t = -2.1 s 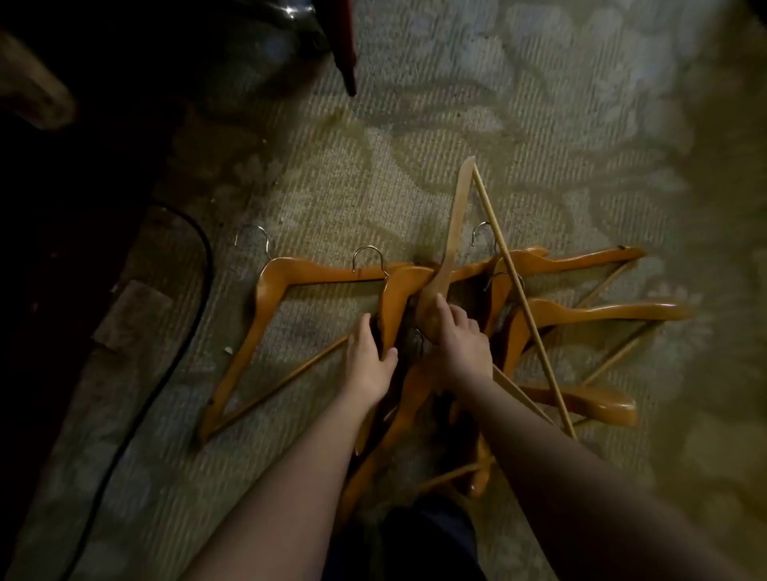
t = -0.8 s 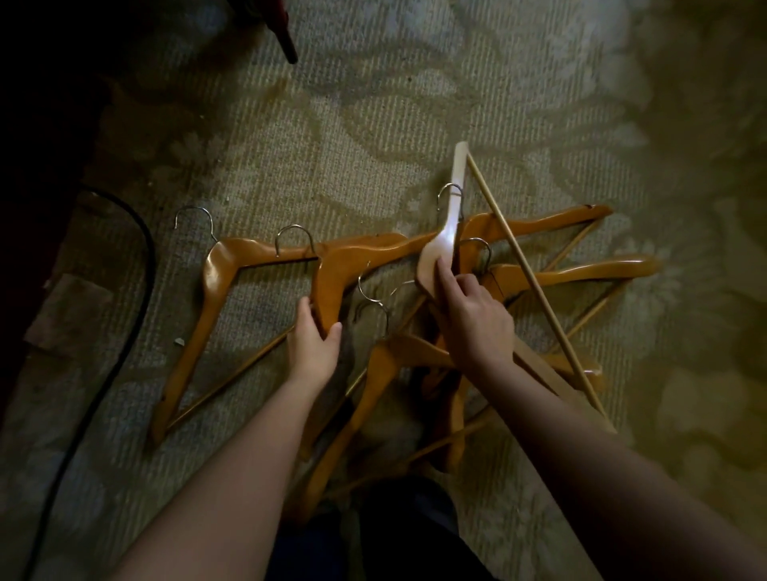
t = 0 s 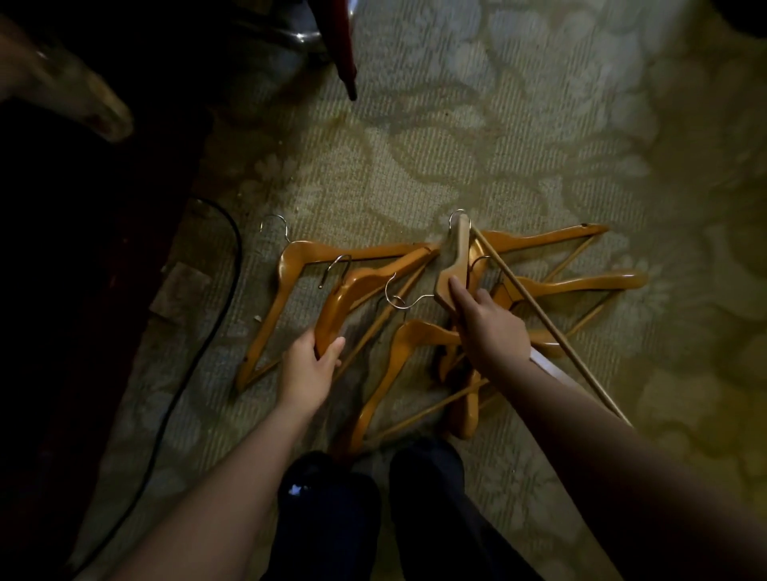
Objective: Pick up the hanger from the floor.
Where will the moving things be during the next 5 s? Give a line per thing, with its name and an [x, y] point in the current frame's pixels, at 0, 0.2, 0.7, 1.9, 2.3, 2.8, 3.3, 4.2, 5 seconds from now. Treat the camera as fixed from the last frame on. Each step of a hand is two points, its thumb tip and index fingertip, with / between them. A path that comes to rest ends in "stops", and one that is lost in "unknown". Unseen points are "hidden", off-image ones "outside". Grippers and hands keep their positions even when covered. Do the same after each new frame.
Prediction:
pale thin wooden hanger: [451, 287] [435, 302] [437, 295] [387, 310] [370, 315] [343, 354] [320, 361] [310, 361] [348, 352]
orange slim wooden hanger: [354, 285] [337, 303] [330, 298] [277, 296] [274, 283] [278, 298] [222, 338] [170, 401] [203, 390]
left hand: [341, 337]/[343, 336] [326, 351]/[329, 352] [318, 345]/[321, 354] [283, 329]/[269, 330] [280, 312]/[251, 308] [282, 322]/[254, 316] [233, 362]/[203, 357] [203, 422]/[181, 428] [224, 415]/[198, 418]
right hand: [459, 319]/[458, 266] [448, 343]/[437, 282] [460, 332]/[436, 274] [402, 288]/[398, 262] [408, 246]/[403, 242] [362, 293]/[361, 272] [310, 357]/[311, 310] [295, 381]/[286, 339] [326, 361]/[344, 325]

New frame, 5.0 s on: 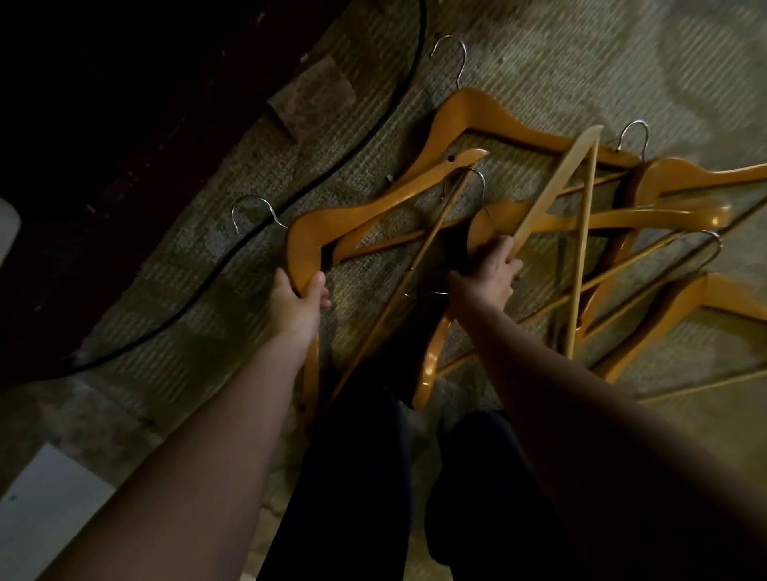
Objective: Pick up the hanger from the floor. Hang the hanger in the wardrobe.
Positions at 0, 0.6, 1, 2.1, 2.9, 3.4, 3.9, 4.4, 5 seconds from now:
pale thin wooden hanger: [489, 273] [539, 256] [539, 270] hidden hidden hidden hidden hidden hidden
orange slim wooden hanger: [308, 232] [363, 210] [351, 188] hidden hidden hidden hidden hidden hidden
left hand: [316, 276]/[277, 266] [364, 244]/[353, 244] [350, 216]/[336, 219] unknown
right hand: [456, 272]/[497, 238] [487, 270]/[521, 229] [496, 281]/[528, 237] unknown

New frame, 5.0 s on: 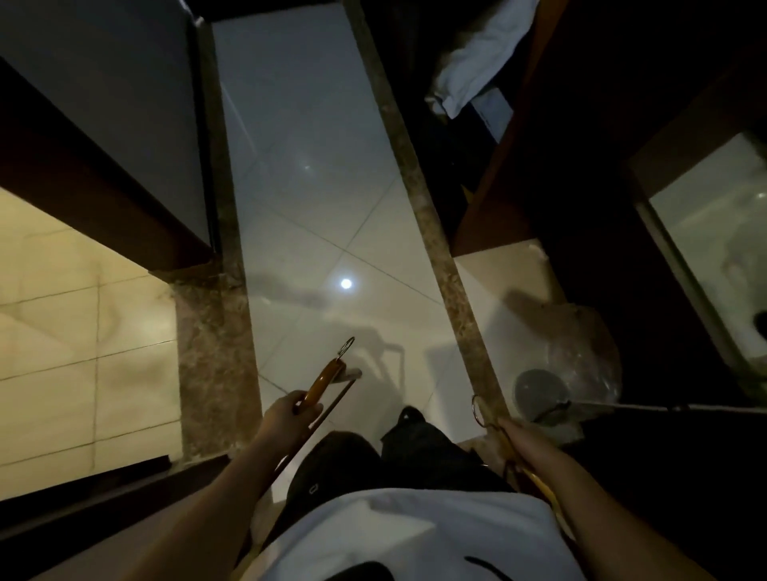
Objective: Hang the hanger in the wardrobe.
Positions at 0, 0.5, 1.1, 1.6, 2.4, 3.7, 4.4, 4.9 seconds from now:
pale thin wooden hanger: [503, 441] [393, 198] [382, 144] [387, 8] outside outside outside outside
orange slim wooden hanger: [330, 374] [248, 315] [252, 135] [282, 62] outside outside outside outside
left hand: [320, 404]/[317, 399] [238, 340]/[231, 339] [241, 147]/[239, 152] [272, 72]/[270, 73] outside outside outside outside
right hand: [497, 422]/[490, 437] [391, 197]/[386, 206] [387, 159]/[386, 173] [387, 21]/[386, 38] outside outside outside outside

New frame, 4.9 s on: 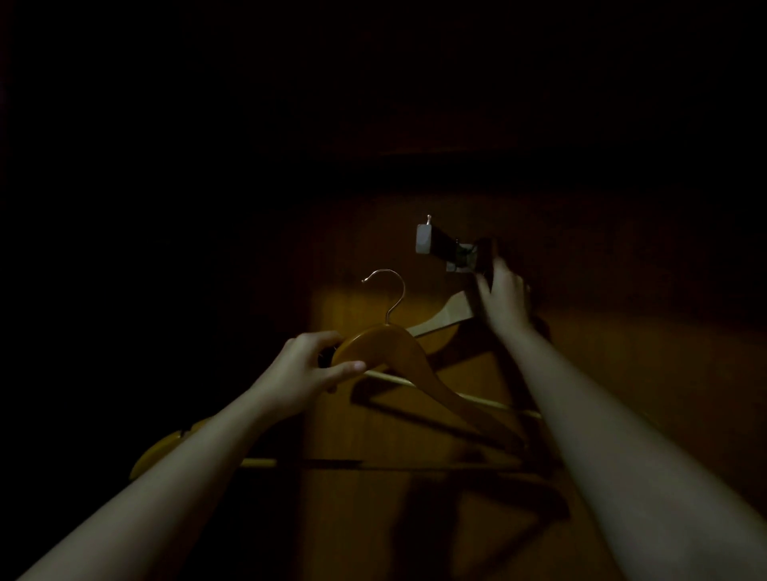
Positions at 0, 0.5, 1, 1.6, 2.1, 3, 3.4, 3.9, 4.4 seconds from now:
pale thin wooden hanger: [467, 304] [461, 308] [455, 311] [420, 317] [420, 317] hidden hidden hidden hidden
orange slim wooden hanger: [386, 343] [390, 350] [384, 375] [302, 472] [321, 554] [468, 295] [451, 301] [454, 306] [436, 310]
left hand: [364, 362]/[361, 349] [366, 362]/[363, 351] [359, 391]/[358, 375] [288, 476]/[301, 460] outside/[337, 457] [405, 320]/[421, 289] [391, 332]/[405, 304] [412, 349]/[400, 310] [420, 419]/[426, 372]

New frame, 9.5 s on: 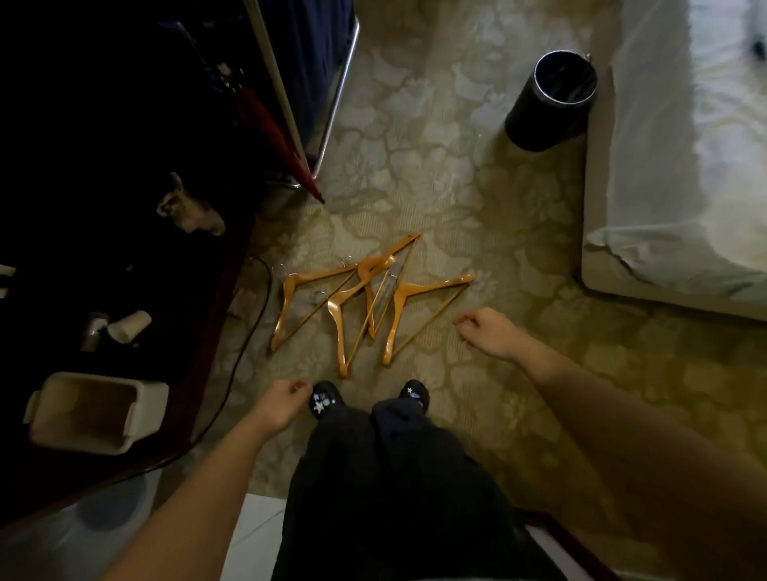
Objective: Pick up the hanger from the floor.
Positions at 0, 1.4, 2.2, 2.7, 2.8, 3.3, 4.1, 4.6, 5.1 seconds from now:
thick orange wooden hanger: [336, 302] [336, 302] [336, 302] [336, 302] [334, 301] [343, 304] [299, 288] [173, 278] [53, 396]
thick orange wooden hanger: [403, 291] [404, 292] [386, 289] [386, 290] [388, 291] [398, 295] [390, 266] [323, 244] [203, 273]
left hand: [307, 390]/[314, 397] [365, 307]/[359, 302] [374, 325]/[376, 323] [339, 321]/[323, 319] [343, 319]/[327, 317] [349, 325]/[345, 323] [303, 318]/[299, 311] [183, 333]/[179, 326] [93, 448]/[91, 439]
right hand: [459, 324]/[452, 326] [393, 307]/[404, 303] [372, 305]/[381, 302] [371, 304]/[382, 298] [373, 306]/[383, 300] [384, 312]/[391, 303] [392, 293]/[396, 292] [335, 279]/[339, 281] [228, 299]/[231, 292]

